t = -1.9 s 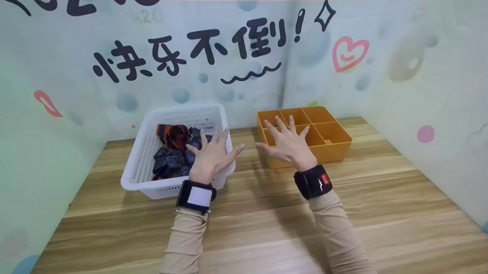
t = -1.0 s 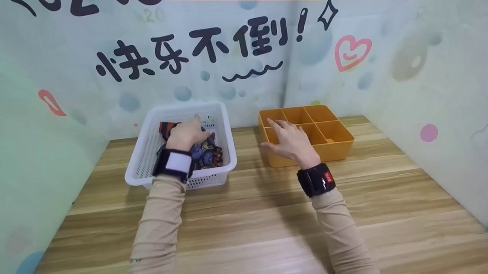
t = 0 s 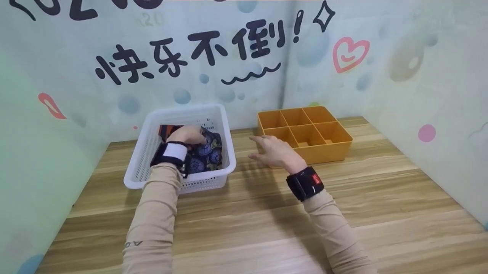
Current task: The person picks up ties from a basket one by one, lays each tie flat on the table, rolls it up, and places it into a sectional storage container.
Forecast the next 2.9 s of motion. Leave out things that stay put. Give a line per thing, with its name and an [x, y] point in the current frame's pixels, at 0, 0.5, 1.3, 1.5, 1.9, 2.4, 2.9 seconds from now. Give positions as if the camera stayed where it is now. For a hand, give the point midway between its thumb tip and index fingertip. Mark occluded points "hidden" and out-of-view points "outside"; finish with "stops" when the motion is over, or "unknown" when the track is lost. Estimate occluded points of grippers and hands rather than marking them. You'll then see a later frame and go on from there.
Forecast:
navy floral tie: [204, 152] [209, 138] [247, 129] [249, 127] [247, 108] [251, 93] [259, 84]
left hand: [201, 136] [209, 112] [231, 124] [231, 133] [216, 119] [188, 99] [183, 81]
right hand: [248, 141] [234, 131] [253, 113] [256, 110] [265, 107] [313, 94] [351, 86]

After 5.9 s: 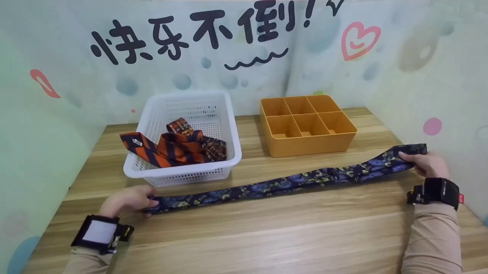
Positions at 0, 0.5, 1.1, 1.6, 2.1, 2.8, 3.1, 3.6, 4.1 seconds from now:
navy floral tie: [284, 183] [284, 185] [283, 185] [275, 188] [275, 188] [276, 185] [278, 186] [280, 184] [280, 182]
left hand: [158, 199] [154, 201] [153, 203] [149, 204] [144, 203] [149, 202] [159, 196] [162, 190] [154, 195]
right hand: [400, 154] [400, 157] [236, 209] [287, 184] [317, 172] [376, 162] [386, 162] [391, 158] [386, 155]

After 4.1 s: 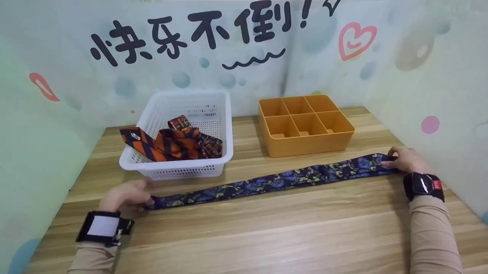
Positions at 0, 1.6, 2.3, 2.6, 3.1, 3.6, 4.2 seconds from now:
navy floral tie: [276, 181] [279, 179] [293, 177] stops
left hand: [151, 193] [163, 191] [168, 196] [170, 196] [173, 191] [177, 187] [178, 193]

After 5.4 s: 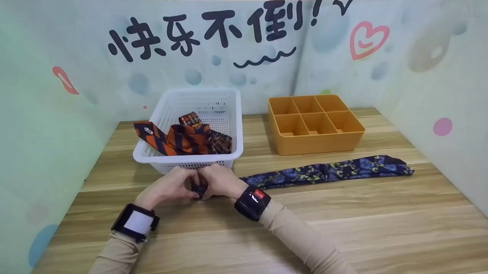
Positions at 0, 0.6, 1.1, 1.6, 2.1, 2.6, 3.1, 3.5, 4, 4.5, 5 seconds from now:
navy floral tie: [299, 176] [296, 176] [295, 177] [292, 176] [291, 176] [290, 176] [287, 176] [287, 176] [285, 176] [288, 176] [291, 175]
left hand: [196, 185] [197, 184] [200, 182] [200, 183] [200, 185] [201, 181] [203, 181] [202, 182] [208, 181] [215, 182] [218, 183]
right hand: [200, 184] [202, 183] [201, 177] [200, 178] [201, 180] [207, 181] [207, 180] [209, 184] [213, 184] [217, 181] [221, 179]

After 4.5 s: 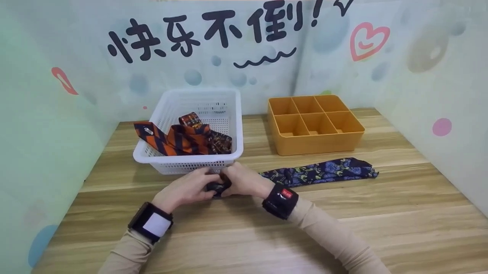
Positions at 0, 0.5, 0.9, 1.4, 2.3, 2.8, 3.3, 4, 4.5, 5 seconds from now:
navy floral tie: [290, 176] [293, 175] [296, 174] [281, 181] [303, 175] [303, 175] [306, 174] [311, 173] [317, 172] [318, 173]
left hand: [215, 182] [219, 183] [224, 180] [229, 182] [240, 183] [242, 184] [243, 183] [251, 182] [256, 177] [257, 181]
right hand: [217, 181] [222, 179] [229, 180] [249, 170] [253, 178] [246, 179] [249, 180] [256, 182] [260, 176] [259, 177]

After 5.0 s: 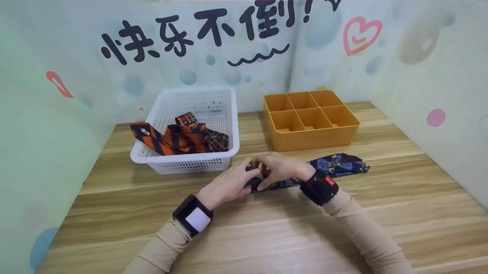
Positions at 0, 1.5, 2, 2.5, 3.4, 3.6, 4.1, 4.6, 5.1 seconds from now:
navy floral tie: [313, 167] [289, 182] [287, 181] [287, 180] [282, 179] [279, 179] [270, 177] [269, 174] [279, 169]
left hand: [253, 177] [257, 175] [258, 175] [259, 175] [263, 170] stops
right hand: [256, 173] [265, 173] [264, 171] [265, 170] [266, 168] [269, 167] [267, 166] [271, 165] [304, 155]

